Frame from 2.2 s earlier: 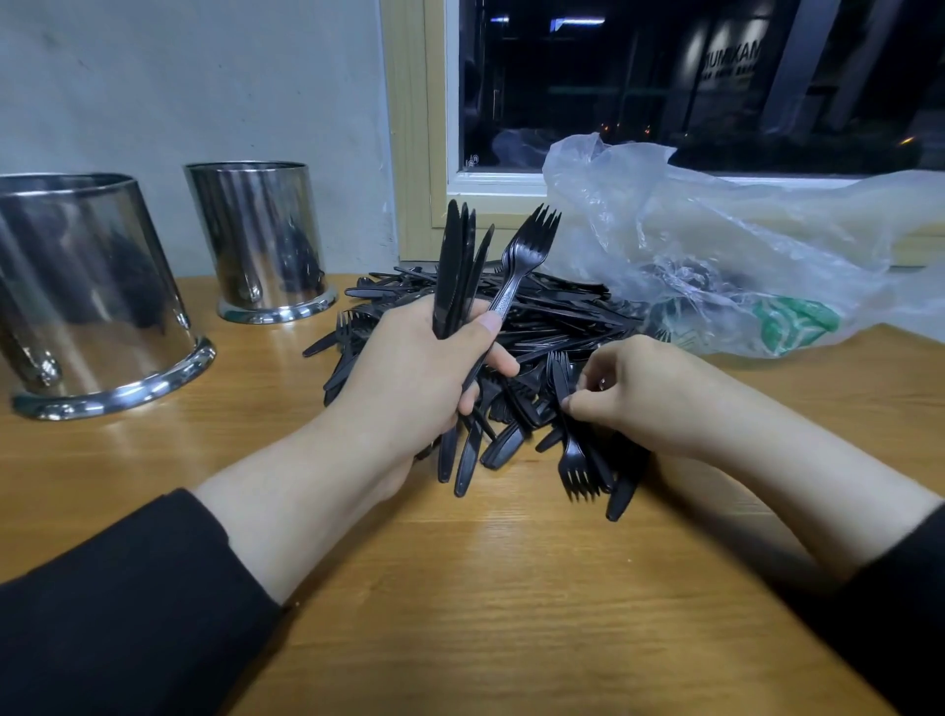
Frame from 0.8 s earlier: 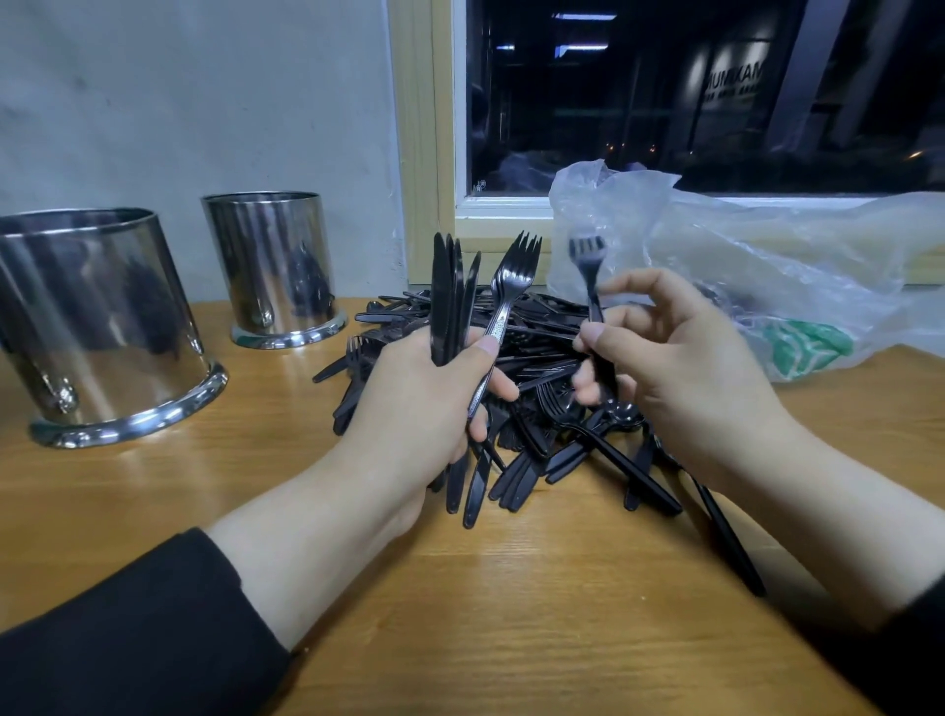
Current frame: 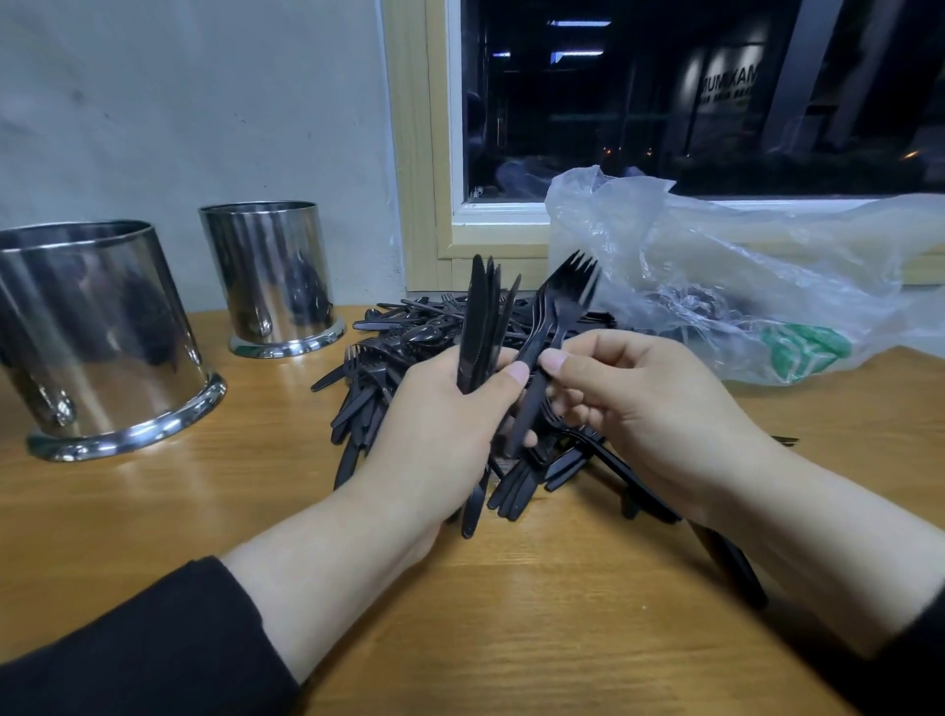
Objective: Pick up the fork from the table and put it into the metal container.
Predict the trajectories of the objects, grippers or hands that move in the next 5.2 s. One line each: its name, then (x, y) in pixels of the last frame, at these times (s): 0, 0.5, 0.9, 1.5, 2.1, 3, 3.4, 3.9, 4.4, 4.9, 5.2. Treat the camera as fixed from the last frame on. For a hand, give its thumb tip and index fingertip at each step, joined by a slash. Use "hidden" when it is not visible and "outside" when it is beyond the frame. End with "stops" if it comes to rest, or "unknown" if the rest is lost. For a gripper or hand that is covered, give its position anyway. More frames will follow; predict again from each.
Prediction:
bunch of black plastic knives: (478, 354) (449, 338) (451, 342) (450, 342) (484, 358) (478, 364) (485, 363) (508, 375) (492, 368) stops
bunch of black plastic forks: (533, 347) (502, 333) (503, 337) (501, 338) (536, 357) (530, 358) (534, 359) (559, 369) (544, 362) stops
black plastic fork: (608, 458) (608, 458) (599, 450) (605, 366) (560, 383) (577, 389) (567, 366) (579, 353) hidden hidden hidden
left hand: (516, 364)/(536, 369) (489, 348)/(498, 340) (489, 350)/(495, 338) (486, 350)/(495, 339) (516, 370)/(538, 370) (515, 374)/(527, 383) (521, 375)/(539, 391) (548, 395)/(550, 425) (534, 378)/(536, 423) stops
right hand: (544, 359)/(545, 375) (586, 355)/(610, 391) (567, 450)/(595, 441) (582, 359)/(600, 375) (558, 359)/(582, 368) (573, 341)/(561, 371) (564, 360)/(550, 372) (573, 342)/(585, 381) (654, 379)/(700, 404) (729, 420)/(744, 407) (739, 449)/(730, 419)

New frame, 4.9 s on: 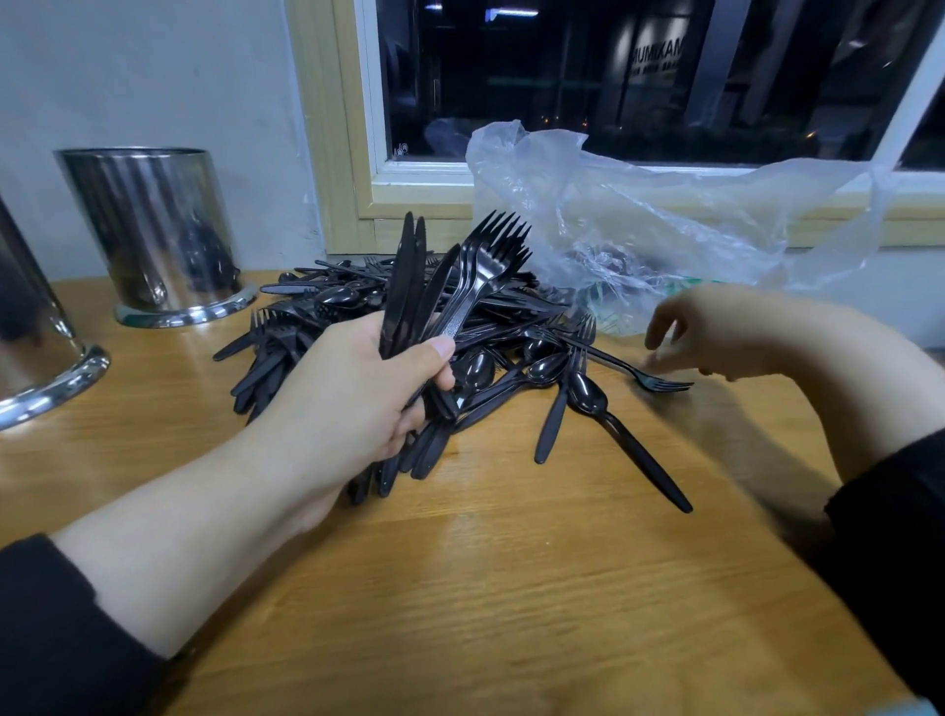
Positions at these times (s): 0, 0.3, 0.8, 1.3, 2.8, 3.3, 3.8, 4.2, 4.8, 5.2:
bunch of black plastic knives: (402, 325) (400, 324) (356, 292) (391, 310) (83, 228) outside outside outside (37, 103) (137, 20)
bunch of black plastic forks: (452, 314) (451, 314) (406, 277) (445, 288) (159, 184) outside outside outside stops
black plastic fork: (620, 365) (616, 363) (597, 241) (496, 274) hidden hidden hidden hidden hidden hidden
left hand: (446, 336)/(443, 383) (444, 333)/(441, 380) (395, 296)/(402, 339) (425, 313)/(441, 337) (93, 180)/(183, 241) outside outside outside outside/(85, 198) (103, 180)/(134, 187)
right hand: (636, 368)/(649, 356) (644, 395)/(637, 368) (636, 216)/(624, 224) (512, 248)/(538, 255) (118, 41)/(167, 115) outside outside outside outside/(47, 86) outside

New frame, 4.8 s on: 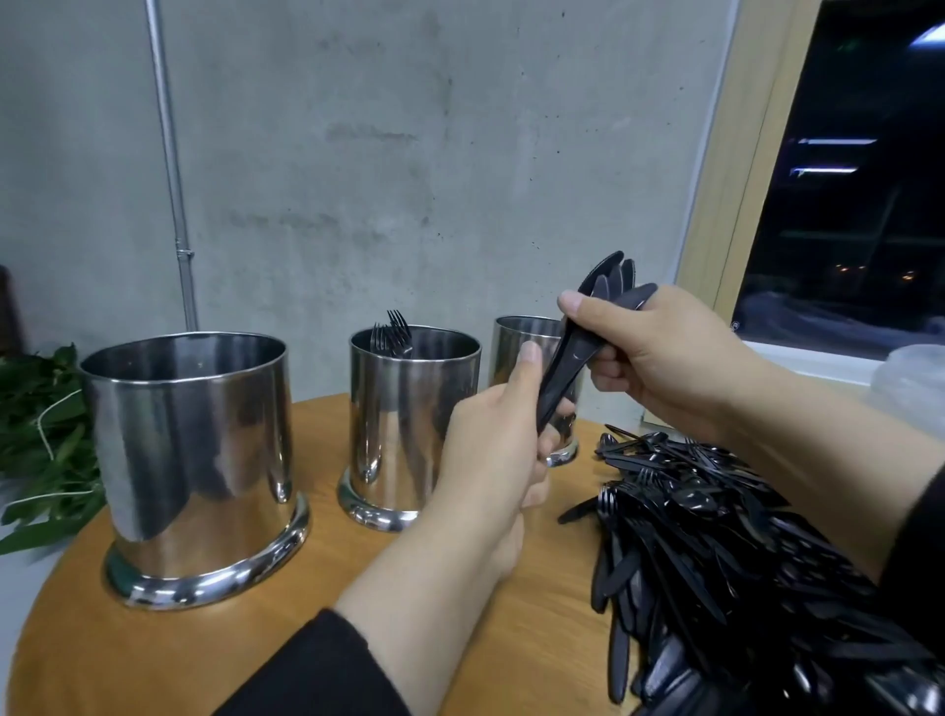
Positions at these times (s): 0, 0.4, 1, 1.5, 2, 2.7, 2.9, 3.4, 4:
bunch of black plastic knives: (579, 343) (622, 265) (554, 329) hidden hidden hidden hidden hidden hidden
bundle of black plastic forks: hidden hidden hidden hidden hidden (632, 489) (641, 478) (716, 538) (784, 577)
black plastic fork: hidden hidden hidden hidden (773, 649) (774, 645) (793, 607) (824, 556) (822, 586)
left hand: (539, 344)/(575, 407) (552, 370)/(567, 375) (557, 396)/(570, 393) (654, 469)/(648, 480) (676, 533)/(620, 540) (646, 464)/(642, 469) (646, 437)/(656, 465) (729, 519)/(738, 528) (773, 527)/(765, 548)
right hand: (560, 300)/(594, 335) (622, 207)/(634, 238) (547, 297)/(578, 313) (723, 494)/(736, 506) (760, 660)/(785, 653) (760, 649)/(797, 669) (791, 624)/(835, 655) (845, 550)/(815, 578) (814, 566)/(807, 610)

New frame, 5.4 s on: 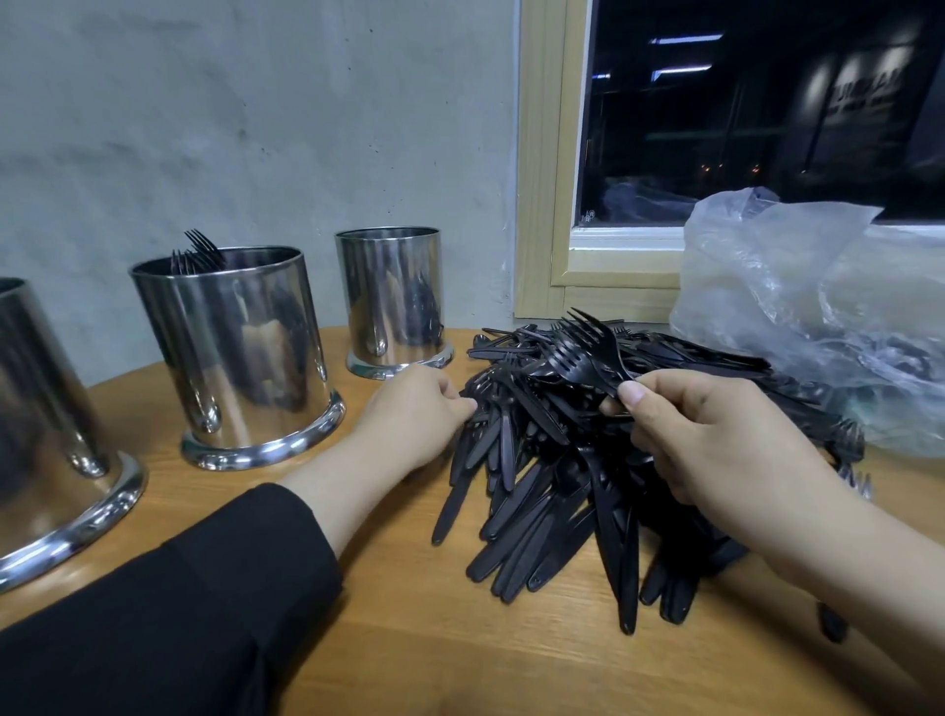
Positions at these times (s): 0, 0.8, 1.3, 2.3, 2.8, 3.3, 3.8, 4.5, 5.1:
bundle of black plastic forks: (614, 384) (626, 373) (624, 370) (433, 336) (453, 331) (450, 320) (437, 310) (456, 323) (430, 328)
black plastic fork: (470, 406) (474, 363) (531, 341) hidden hidden hidden hidden hidden hidden
black plastic fork: hidden hidden hidden (494, 481) (500, 467) (513, 436) (495, 308) (466, 303) hidden
left hand: (473, 396)/(453, 422) (466, 339)/(480, 372) (550, 337)/(575, 378) (460, 320)/(468, 339) (479, 316)/(481, 356) (472, 312)/(485, 348) (457, 308)/(476, 336) (495, 314)/(479, 361) (463, 321)/(469, 358)
right hand: (622, 378)/(604, 402) (626, 376)/(614, 428) (629, 369)/(610, 425) (493, 433)/(506, 410) (527, 456)/(502, 450) (539, 451)/(530, 449) (572, 376)/(537, 305) (556, 354)/(563, 336) (520, 439)/(513, 430)

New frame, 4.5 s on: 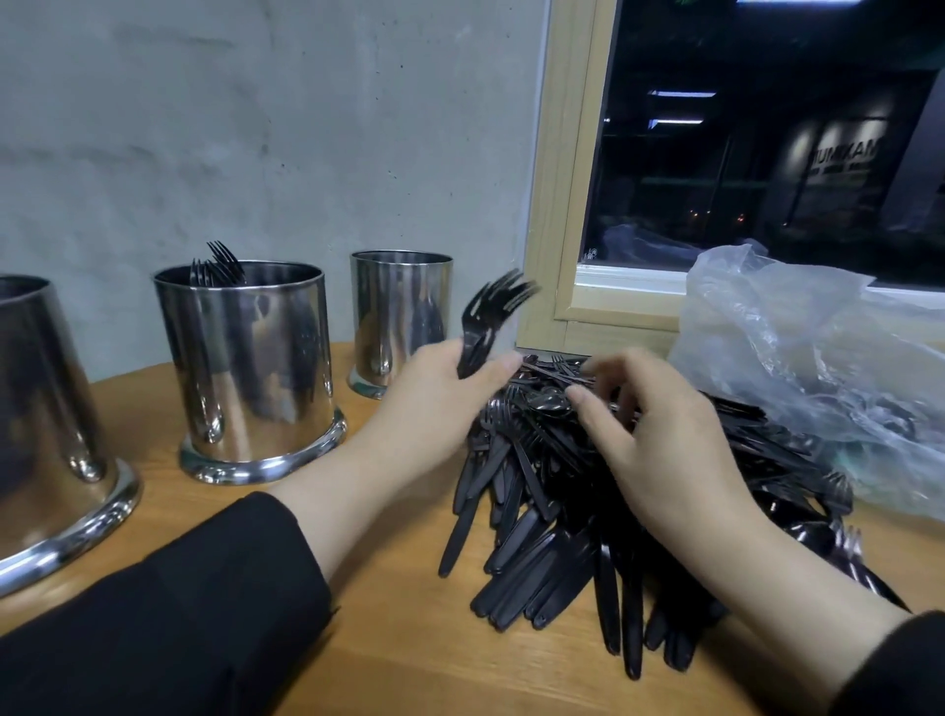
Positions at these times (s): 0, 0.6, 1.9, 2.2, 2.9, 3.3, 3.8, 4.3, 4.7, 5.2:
bundle of black plastic forks: (474, 354) (446, 357) (442, 363) (461, 373) (450, 397) (439, 380) (484, 387) (418, 353) (435, 360) (429, 364)
black plastic fork: hidden hidden hidden hidden (522, 486) (530, 487) (518, 428) (449, 398) (461, 375) hidden
black plastic fork: hidden hidden hidden hidden hidden hidden hidden (501, 472) (512, 477) (536, 387)
left hand: (514, 349)/(493, 393) (479, 353)/(483, 388) (483, 353)/(489, 400) (513, 372)/(512, 399) (475, 392)/(477, 409) (473, 369)/(476, 397) (544, 379)/(526, 403) (443, 331)/(458, 351) (463, 343)/(486, 365) (478, 346)/(478, 373)
right hand: (571, 392)/(578, 376) (528, 473)/(520, 463) (568, 439)/(553, 433) (514, 440)/(509, 423) (509, 468)/(520, 491) (523, 451)/(525, 463) (526, 436)/(540, 431) (488, 479)/(488, 481) (507, 470)/(514, 481) (548, 410)/(540, 391)

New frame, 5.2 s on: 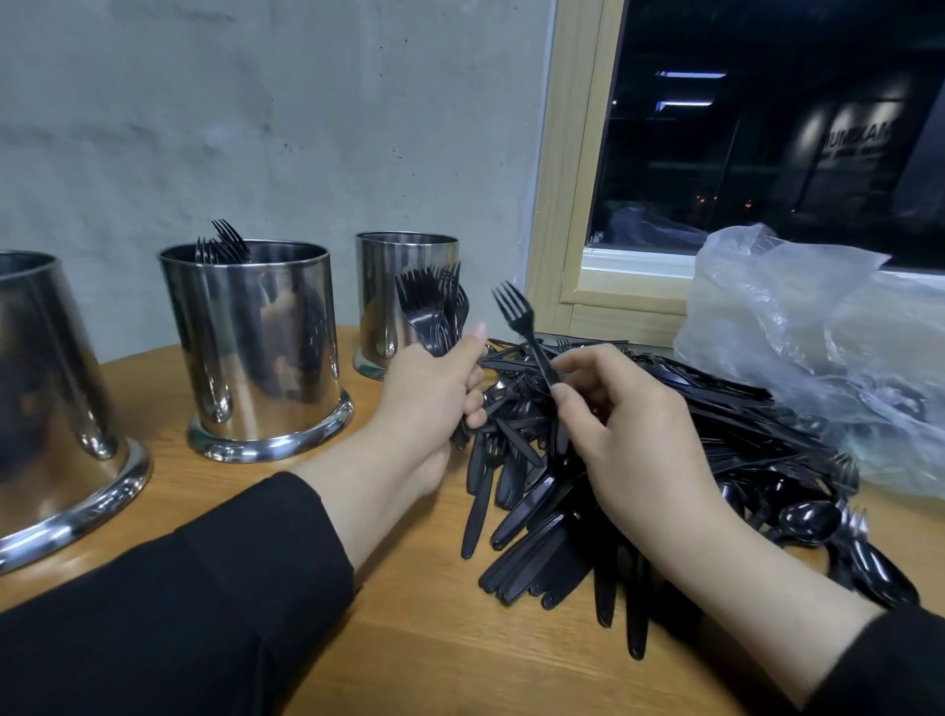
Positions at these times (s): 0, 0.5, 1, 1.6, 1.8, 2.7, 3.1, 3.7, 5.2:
bundle of black plastic forks: (436, 343) (432, 335) (455, 384) (492, 394) (483, 384) (500, 362) (518, 367) (535, 371) (530, 279)
black plastic fork: (543, 365) (458, 363) hidden hidden hidden hidden hidden hidden hidden
black plastic fork: hidden hidden (512, 461) (513, 462) (514, 462) (562, 356) (574, 357) (564, 382) hidden
left hand: (485, 325)/(484, 352) (457, 321)/(469, 346) (477, 403)/(444, 420) (521, 417)/(474, 431) (506, 404)/(481, 415) (549, 366)/(545, 378) (559, 375)/(551, 405) (570, 363)/(578, 396) (542, 324)/(509, 345)
right hand: (555, 388)/(547, 369) (517, 429)/(509, 413) (523, 445)/(512, 445) (520, 445)/(511, 450) (525, 448)/(511, 447) (550, 383)/(538, 368) (604, 319)/(610, 309) (594, 342)/(590, 395) (509, 208)/(504, 256)

